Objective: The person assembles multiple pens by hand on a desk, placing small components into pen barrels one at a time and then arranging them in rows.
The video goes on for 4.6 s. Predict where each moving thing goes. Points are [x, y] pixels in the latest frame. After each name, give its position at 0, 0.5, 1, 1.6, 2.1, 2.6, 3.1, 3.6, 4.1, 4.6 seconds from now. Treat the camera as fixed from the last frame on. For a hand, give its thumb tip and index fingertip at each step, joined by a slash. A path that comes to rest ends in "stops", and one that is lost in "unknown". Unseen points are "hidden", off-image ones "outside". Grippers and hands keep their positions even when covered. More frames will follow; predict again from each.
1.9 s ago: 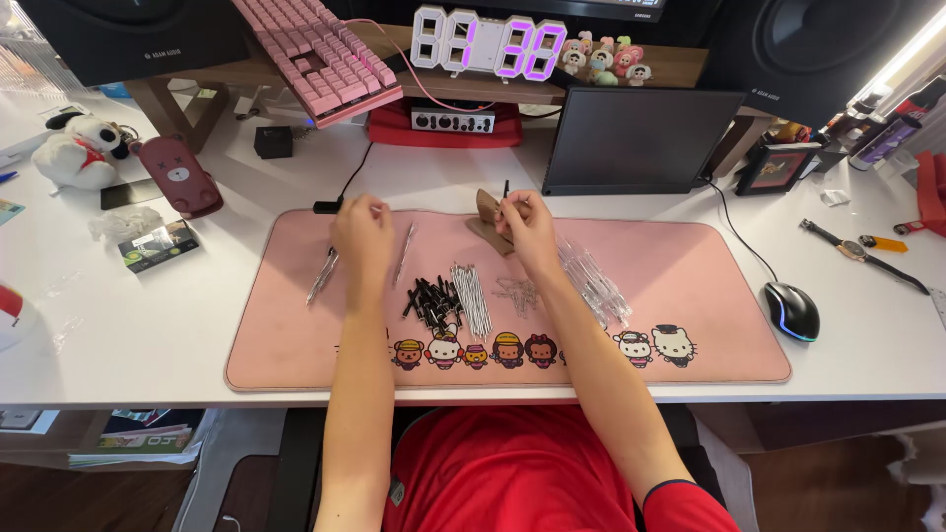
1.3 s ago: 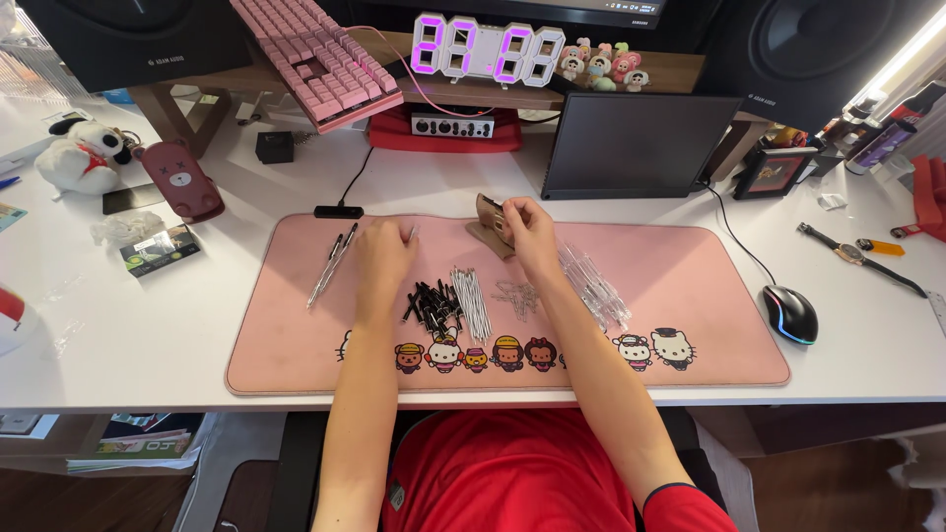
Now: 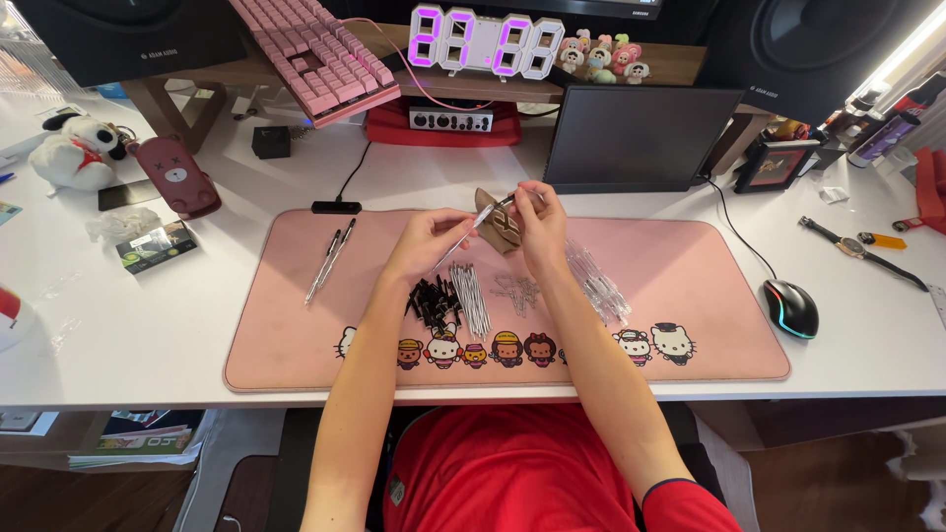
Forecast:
left hand: [473, 223]/[477, 217] [474, 227]/[478, 221] [475, 229]/[480, 222] [475, 226]/[479, 221] [476, 226]/[477, 218] [476, 225]/[478, 217] [481, 219]/[487, 225] [484, 230]/[488, 234] [483, 227]/[485, 227] [483, 225]/[484, 225]
right hand: [520, 189]/[521, 185] [524, 186]/[522, 185] [518, 189]/[518, 185] [503, 195]/[504, 192] [502, 198]/[499, 195] [496, 201]/[491, 195] [501, 199]/[503, 184] [507, 195]/[505, 187] [485, 208]/[498, 178] [486, 207]/[498, 176]

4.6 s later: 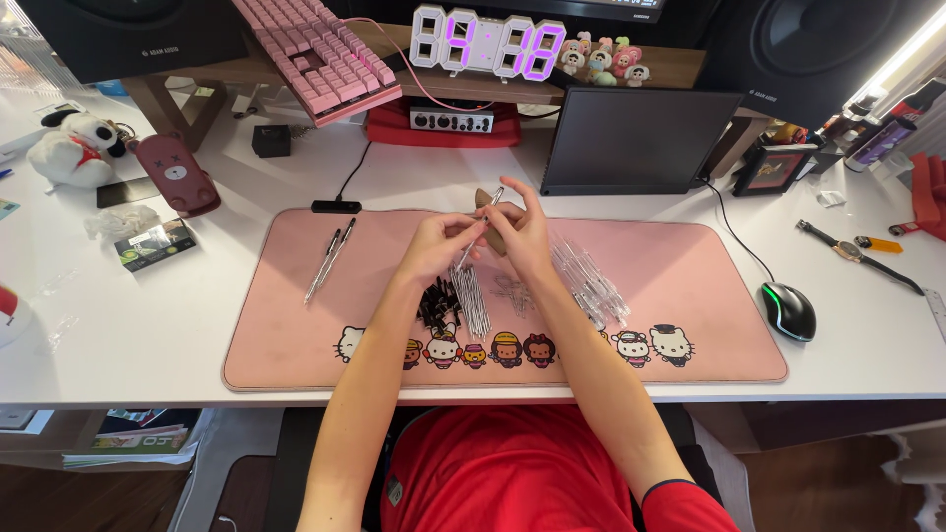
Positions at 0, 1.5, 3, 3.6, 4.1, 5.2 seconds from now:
clear pen barrel with refill: [479, 229] [483, 224] [456, 189] [464, 227] [483, 207] [460, 231]
left hand: [485, 225]/[486, 226] [439, 187]/[484, 212] [398, 181]/[453, 180] [464, 205]/[481, 204] [427, 188]/[475, 205] [459, 209]/[469, 207]
right hand: [488, 208]/[501, 177] [512, 196]/[521, 187] [499, 198]/[499, 201] [500, 200]/[482, 197] [509, 194]/[498, 194] [501, 201]/[482, 197]

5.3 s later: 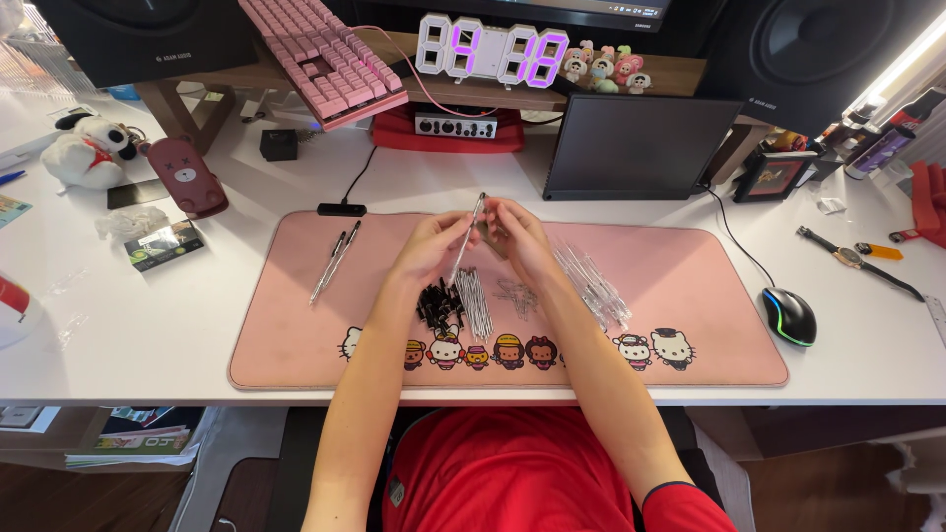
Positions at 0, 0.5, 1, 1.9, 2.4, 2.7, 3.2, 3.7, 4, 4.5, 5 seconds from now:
clear pen barrel with refill: [467, 236] [465, 246] [480, 212] [441, 195] [437, 190] [454, 273] [486, 428] [484, 425] [491, 417] [499, 425] [441, 365]
brown slotted cardboard holder: [488, 229] [488, 229] [488, 229] [506, 218] stops
left hand: [473, 215]/[478, 214] [478, 222]/[480, 223] [423, 188]/[477, 208] [440, 194]/[447, 189] [433, 186]/[439, 174] [419, 235]/[417, 231] [474, 370]/[445, 360] [489, 442]/[477, 443] [489, 432]/[483, 425] [475, 441]/[462, 442] [341, 320]/[344, 329]
right hand: [500, 205]/[484, 201] [495, 208]/[483, 209] [526, 193]/[520, 197] [476, 227]/[476, 226] [493, 212]/[473, 223] [524, 204]/[517, 209] [449, 300]/[449, 298] [454, 304]/[458, 309] [457, 307]/[459, 310] [472, 315]/[474, 314] [593, 283]/[592, 276]

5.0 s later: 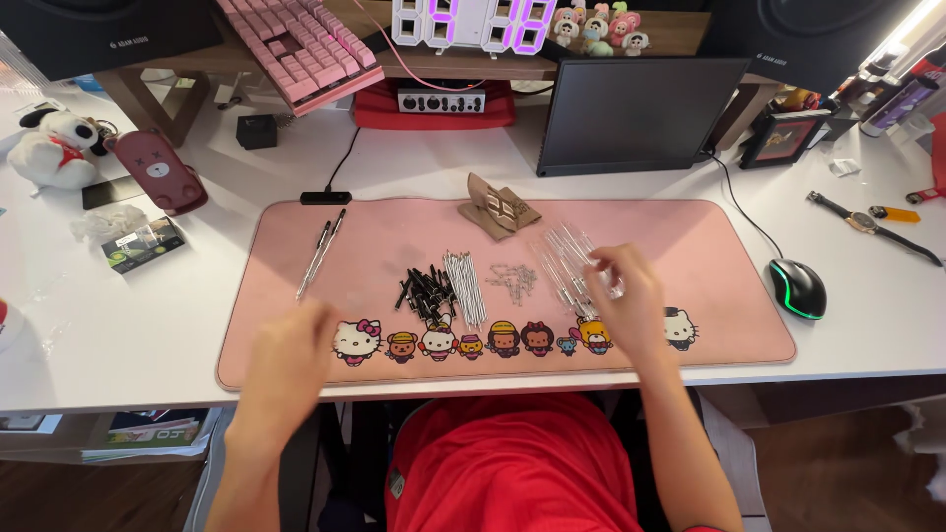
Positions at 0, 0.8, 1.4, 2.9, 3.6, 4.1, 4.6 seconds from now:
clear pen barrel with refill: [439, 356] [334, 259] hidden [330, 264] stops
brown slotted cardboard holder: [498, 208] [498, 208] [498, 208] [498, 208] [498, 208] [479, 210] [487, 202]
clear empty pen barrel: hidden hidden hidden [613, 258] [456, 175] [423, 162] [449, 172]
left hand: [331, 319]/[335, 328] [323, 293]/[308, 297] [376, 249]/[356, 258] [442, 201]/[421, 212] [475, 183]/[476, 185] [419, 174]/[436, 177] [443, 186]/[447, 187]
right hand: [591, 268]/[590, 260] [617, 275]/[622, 273] [601, 264]/[613, 261] [609, 258]/[621, 255] [470, 200]/[465, 189] [487, 213]/[489, 194] [505, 181]/[506, 174]

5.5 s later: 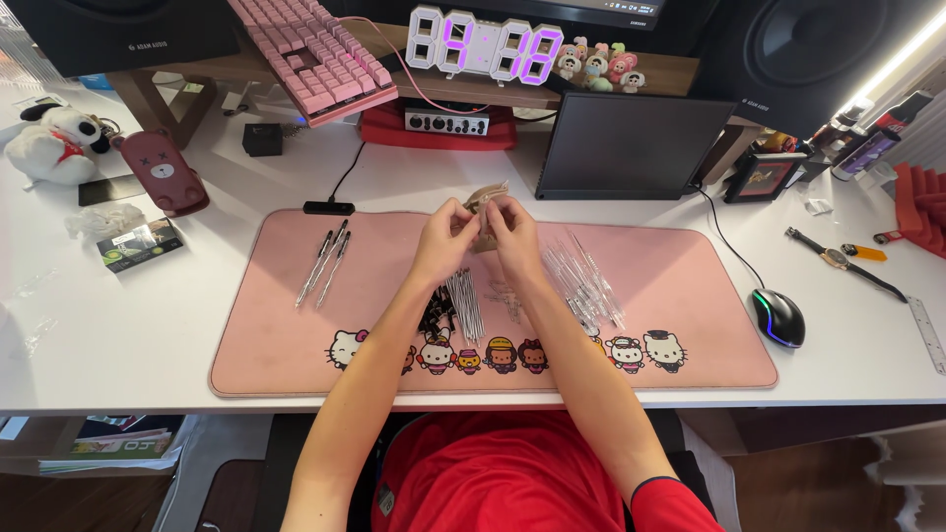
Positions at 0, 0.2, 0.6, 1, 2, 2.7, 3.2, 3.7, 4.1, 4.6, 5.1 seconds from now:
brown slotted cardboard holder: [485, 216] [492, 216] [495, 217] [502, 215] [507, 216] [489, 218] [490, 219] [499, 220] [495, 220] [506, 216] [502, 215]
clear empty pen barrel: [480, 202] [482, 207] [476, 214] [467, 213] [480, 215] [433, 176] [479, 201] [495, 204] [499, 196] [492, 218] [483, 222]
left hand: [480, 218]/[476, 220] [483, 220]/[476, 217] [481, 219]/[476, 216] [469, 213]/[469, 221] [481, 218]/[478, 213] [442, 185]/[446, 178] [476, 208]/[477, 208] [484, 220]/[481, 221] [483, 222]/[479, 221] [481, 228]/[480, 229] [477, 230]/[474, 224]
right hand: [489, 203]/[483, 207] [495, 201]/[492, 209] [508, 192]/[501, 204] [521, 188]/[516, 198] [524, 186]/[517, 201] [500, 196]/[500, 205] [488, 201]/[487, 205] [505, 195]/[498, 206] [494, 203]/[489, 215] [522, 189]/[515, 200] [517, 189]/[506, 201]

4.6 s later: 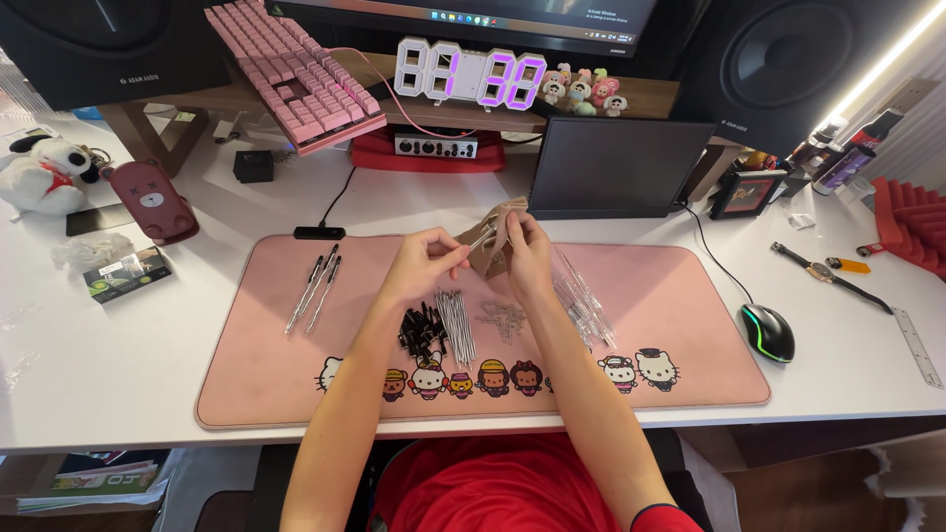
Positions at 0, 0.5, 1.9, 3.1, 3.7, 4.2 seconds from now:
right hand: [509, 211]/[502, 222] [503, 212]/[494, 224] [507, 212]/[499, 223] [511, 221]/[513, 233] [510, 221]/[512, 233] [489, 226]/[486, 232]

